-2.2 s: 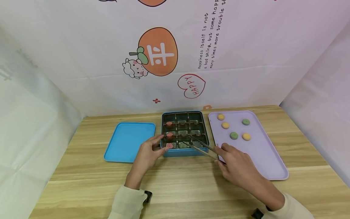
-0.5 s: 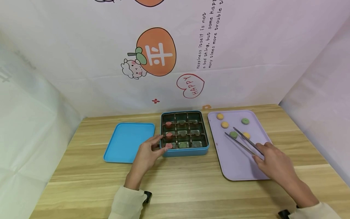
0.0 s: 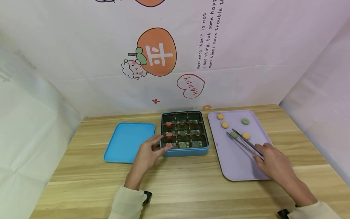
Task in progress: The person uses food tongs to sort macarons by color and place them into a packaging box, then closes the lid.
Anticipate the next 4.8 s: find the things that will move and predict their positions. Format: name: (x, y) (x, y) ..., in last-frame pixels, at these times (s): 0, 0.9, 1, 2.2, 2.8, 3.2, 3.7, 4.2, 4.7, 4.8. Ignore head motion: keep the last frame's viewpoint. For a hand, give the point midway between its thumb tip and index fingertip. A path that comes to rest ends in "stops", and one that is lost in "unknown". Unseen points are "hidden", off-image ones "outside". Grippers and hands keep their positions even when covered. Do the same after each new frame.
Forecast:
metal food tongs: (247, 145) (246, 143) (244, 141) (209, 138) (199, 136) (199, 136) (199, 134) (210, 131) (237, 127) (243, 128)
green macaron: (234, 134) (232, 133) (230, 131) (194, 129) (186, 128) (185, 128) (184, 134) stops
right hand: (259, 152) (258, 151) (257, 150) (220, 143) (211, 141) (210, 140) (211, 139) (221, 137) (249, 136) (254, 137)

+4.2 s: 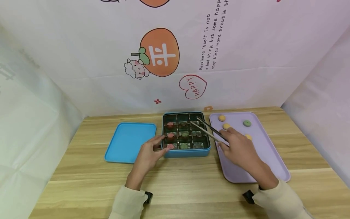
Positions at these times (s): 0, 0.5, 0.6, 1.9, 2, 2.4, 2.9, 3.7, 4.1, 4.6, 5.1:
metal food tongs: (212, 132) (239, 129) (245, 130) (258, 131) (258, 131) (256, 129) (246, 127) (212, 129) (200, 127) (196, 125) (196, 125)
green macaron: (247, 123) (247, 123) (247, 123) (248, 123) (248, 123) (245, 120) (235, 117) (198, 120) (187, 120) (185, 119) (184, 123)
right hand: (223, 139) (251, 138) (256, 139) (269, 138) (269, 138) (267, 136) (258, 135) (222, 134) (211, 133) (207, 129) (207, 129)

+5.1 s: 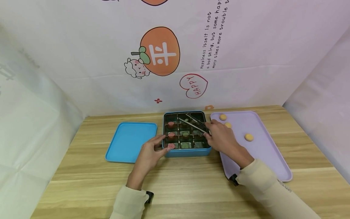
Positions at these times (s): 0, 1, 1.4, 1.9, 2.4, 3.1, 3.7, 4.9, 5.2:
metal food tongs: (197, 125) (201, 125) (218, 128) (244, 134) (260, 144) (263, 147) (257, 143) (222, 148) (218, 149)
yellow macaron: (249, 137) (249, 137) (249, 137) (249, 137) (249, 137) (250, 136) (244, 132) (206, 137) (204, 139)
right hand: (208, 129) (214, 130) (229, 134) (256, 144) (272, 152) (275, 155) (269, 151) (233, 154) (231, 156)

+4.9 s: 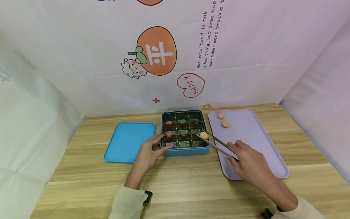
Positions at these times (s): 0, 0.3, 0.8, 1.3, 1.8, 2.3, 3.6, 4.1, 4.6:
metal food tongs: (219, 146) (216, 147) (216, 148) (216, 148) (225, 139) (236, 133) (237, 133) (237, 132) (229, 128)
yellow macaron: (204, 136) (202, 138) (201, 139) (199, 144) stops
yellow macaron: (225, 124) (225, 124) (225, 124) (225, 124) (225, 124) (225, 124) (225, 123) (224, 122) (215, 117)
right hand: (230, 153) (228, 154) (228, 154) (228, 154) (236, 147) (247, 141) (247, 141) (246, 139) (239, 135)

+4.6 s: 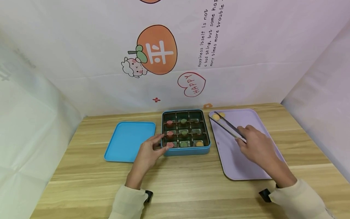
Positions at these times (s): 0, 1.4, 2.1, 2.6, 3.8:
metal food tongs: (230, 128) (212, 135) (213, 134) (224, 127) (233, 123)
yellow macaron: (216, 117) (199, 128) (196, 131) stops
right hand: (241, 135) (224, 141) (225, 141) (235, 133) (243, 132)

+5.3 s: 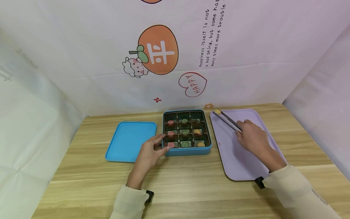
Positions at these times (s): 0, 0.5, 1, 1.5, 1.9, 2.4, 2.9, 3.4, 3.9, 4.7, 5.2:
metal food tongs: (230, 122) (221, 121) (213, 125) (212, 125) (212, 125) (212, 125) (216, 124) (235, 122) (263, 127) (284, 133) (285, 132)
yellow macaron: (218, 111) (207, 110) (199, 114) (197, 115) (195, 121) stops
right hand: (240, 129) (232, 128) (224, 131) (223, 131) (223, 131) (223, 132) (227, 130) (246, 131) (275, 135) (297, 141) (299, 141)

